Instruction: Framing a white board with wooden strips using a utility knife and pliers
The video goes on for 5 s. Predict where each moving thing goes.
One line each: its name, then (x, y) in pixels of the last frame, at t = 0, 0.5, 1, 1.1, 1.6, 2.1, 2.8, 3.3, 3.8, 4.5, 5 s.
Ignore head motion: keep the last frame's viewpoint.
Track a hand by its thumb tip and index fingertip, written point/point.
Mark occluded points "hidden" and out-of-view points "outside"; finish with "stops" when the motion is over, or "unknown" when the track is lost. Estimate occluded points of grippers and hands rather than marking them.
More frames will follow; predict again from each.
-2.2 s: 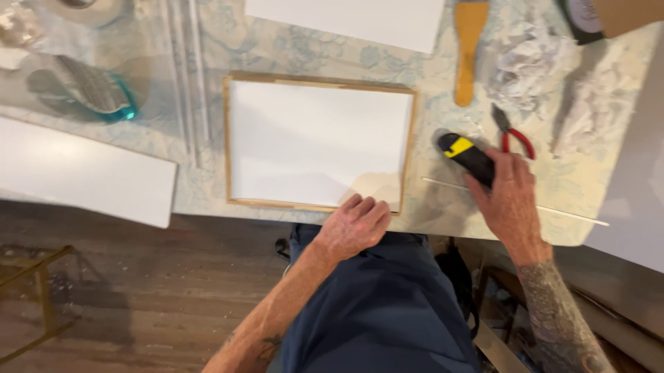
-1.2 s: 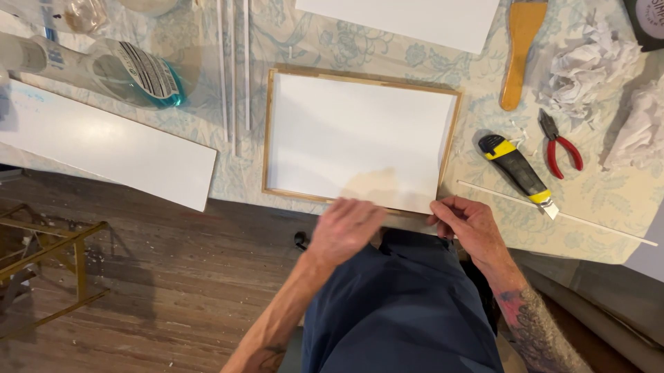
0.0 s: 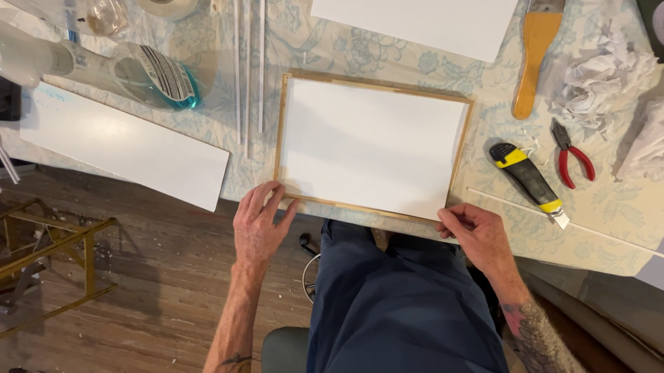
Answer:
yellow and black utility knife: (528, 180) (528, 180) (528, 180) (528, 180) (528, 180) (528, 180) (525, 171) (552, 51) (358, 54) (343, 54) (341, 52)
left hand: (298, 199)/(284, 189) (287, 197)/(285, 191) (290, 196)/(286, 192) (289, 196)/(286, 192) (289, 196)/(284, 191) (292, 196)/(283, 187) (282, 93)/(281, 84) (280, 91)/(278, 79) (287, 92)/(278, 80) (282, 90)/(274, 79) (281, 90)/(273, 78)
right hand: (439, 212)/(438, 220) (440, 216)/(444, 220) (439, 216)/(444, 220) (440, 215)/(445, 219) (437, 215)/(451, 219) (437, 213)/(453, 217) (503, 175)/(520, 148) (512, 71)/(519, 40) (319, 76)/(328, 48) (306, 72)/(314, 49) (308, 72)/(314, 48)

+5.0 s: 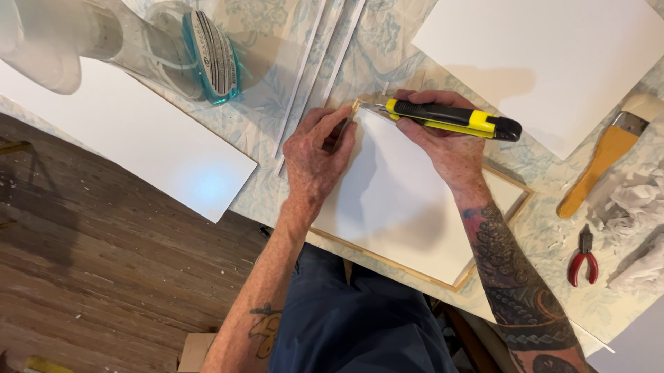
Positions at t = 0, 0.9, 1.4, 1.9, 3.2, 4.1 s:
yellow and black utility knife: (446, 117) (450, 114) (601, 118) (568, 212) (560, 221) (560, 221)
left hand: (352, 124)/(348, 108) (358, 117)/(358, 108) (360, 112)/(362, 109) (362, 112)/(362, 108) (365, 113)/(366, 105) (365, 143)/(369, 113)
right hand: (397, 121)/(413, 97) (401, 120)/(417, 96) (531, 129)/(574, 100) (553, 238)/(581, 199) (494, 172)/(499, 162) (494, 171)/(498, 162)

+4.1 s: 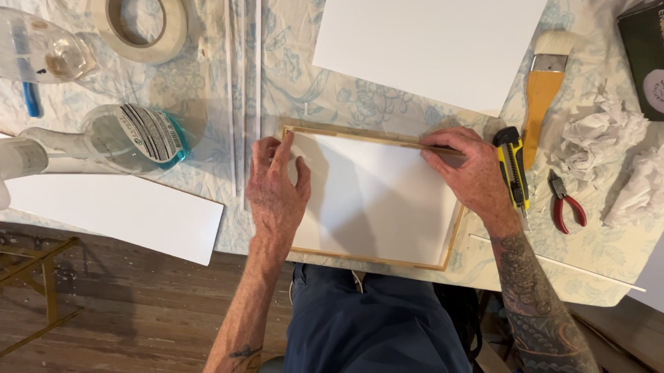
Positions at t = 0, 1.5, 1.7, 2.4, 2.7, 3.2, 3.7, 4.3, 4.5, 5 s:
left hand: (299, 161)/(292, 136) (302, 266)/(282, 225) (288, 259)/(283, 230) (303, 187)/(290, 156) (304, 170)/(294, 136) (292, 169)/(295, 138) stops
right hand: (421, 150)/(422, 141) (432, 281)/(447, 243) (436, 276)/(443, 251) (440, 279)/(442, 259) (422, 290)/(443, 259) (415, 295)/(441, 260) (418, 296)/(442, 260) (418, 283)/(445, 248) (417, 284)/(445, 249) (438, 200)/(474, 168)

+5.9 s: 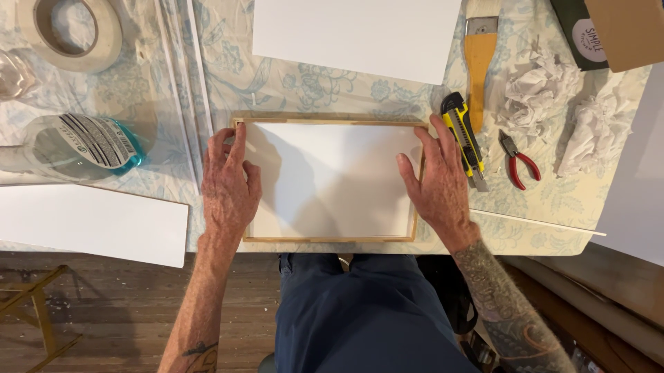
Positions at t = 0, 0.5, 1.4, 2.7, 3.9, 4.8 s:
yellow and black utility knife: (464, 138) (464, 138) (464, 138) (464, 138) (464, 138) (419, 265)
left hand: (243, 167)/(243, 126) (243, 166)/(242, 127) (242, 166)/(242, 128) (242, 167)/(242, 128) (340, 265)/(343, 261) (332, 248)/(335, 246)
right hand: (398, 156)/(416, 129) (402, 154)/(413, 130) (416, 141)/(414, 129) (422, 140)/(417, 131) (474, 190)/(495, 173) (395, 265)/(391, 246)

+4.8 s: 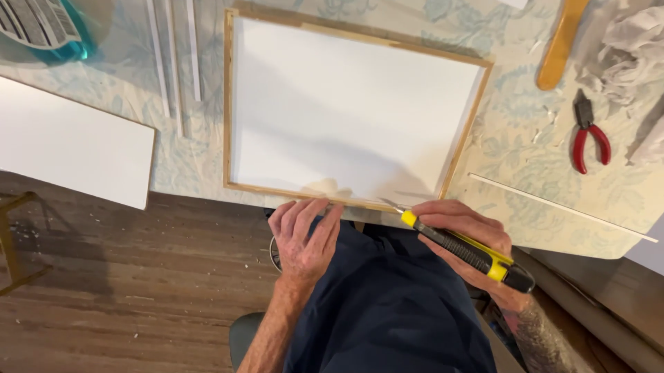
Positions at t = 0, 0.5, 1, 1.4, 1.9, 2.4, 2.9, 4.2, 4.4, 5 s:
yellow and black utility knife: (462, 246) (399, 250) (360, 259) (350, 260) (346, 262) (347, 263) (350, 265) (547, 124) (563, 134) (563, 134)
left hand: (337, 210)/(342, 208) (310, 204)/(310, 205) (300, 197)/(294, 191) (300, 198)/(301, 193) (298, 196)/(299, 191) (302, 197)/(301, 189) (282, 191)/(295, 199) (288, 186)/(300, 197) (291, 186)/(303, 197) (293, 189)/(299, 198)
right hand: (419, 241)/(419, 216) (356, 236)/(356, 222) (336, 247)/(324, 227) (331, 250)/(317, 227) (330, 251)/(314, 227) (338, 249)/(318, 231) (342, 247)/(320, 231) (520, 135)/(530, 108) (473, 107)/(478, 76) (469, 94)/(469, 69)

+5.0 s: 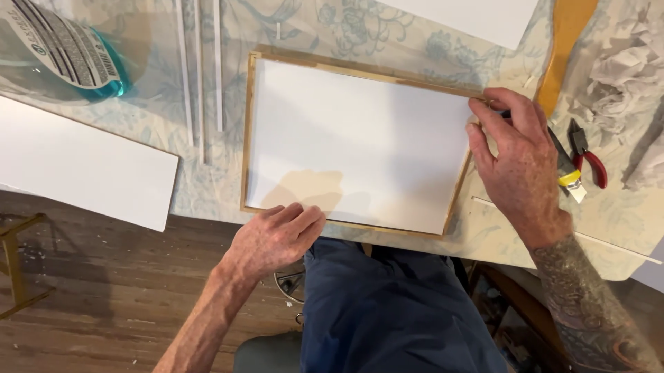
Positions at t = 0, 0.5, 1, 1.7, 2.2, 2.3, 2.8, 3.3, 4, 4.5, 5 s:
left hand: (307, 211)/(313, 220) (304, 211)/(316, 217) (308, 210)/(316, 219) (302, 211)/(316, 218) (299, 207)/(318, 213) (296, 205)/(318, 213) (302, 204)/(319, 213) (301, 220)/(303, 203) (283, 213)/(255, 201) (260, 187)/(248, 178) (244, 95)/(237, 72)
right hand: (474, 123)/(473, 101) (480, 118)/(477, 99) (482, 116)/(476, 99) (484, 117)/(475, 99) (484, 116)/(476, 98) (484, 118)/(475, 100) (484, 116)/(476, 98) (488, 115)/(479, 100) (484, 119)/(476, 99) (483, 115)/(475, 101) (276, 91)/(264, 65)

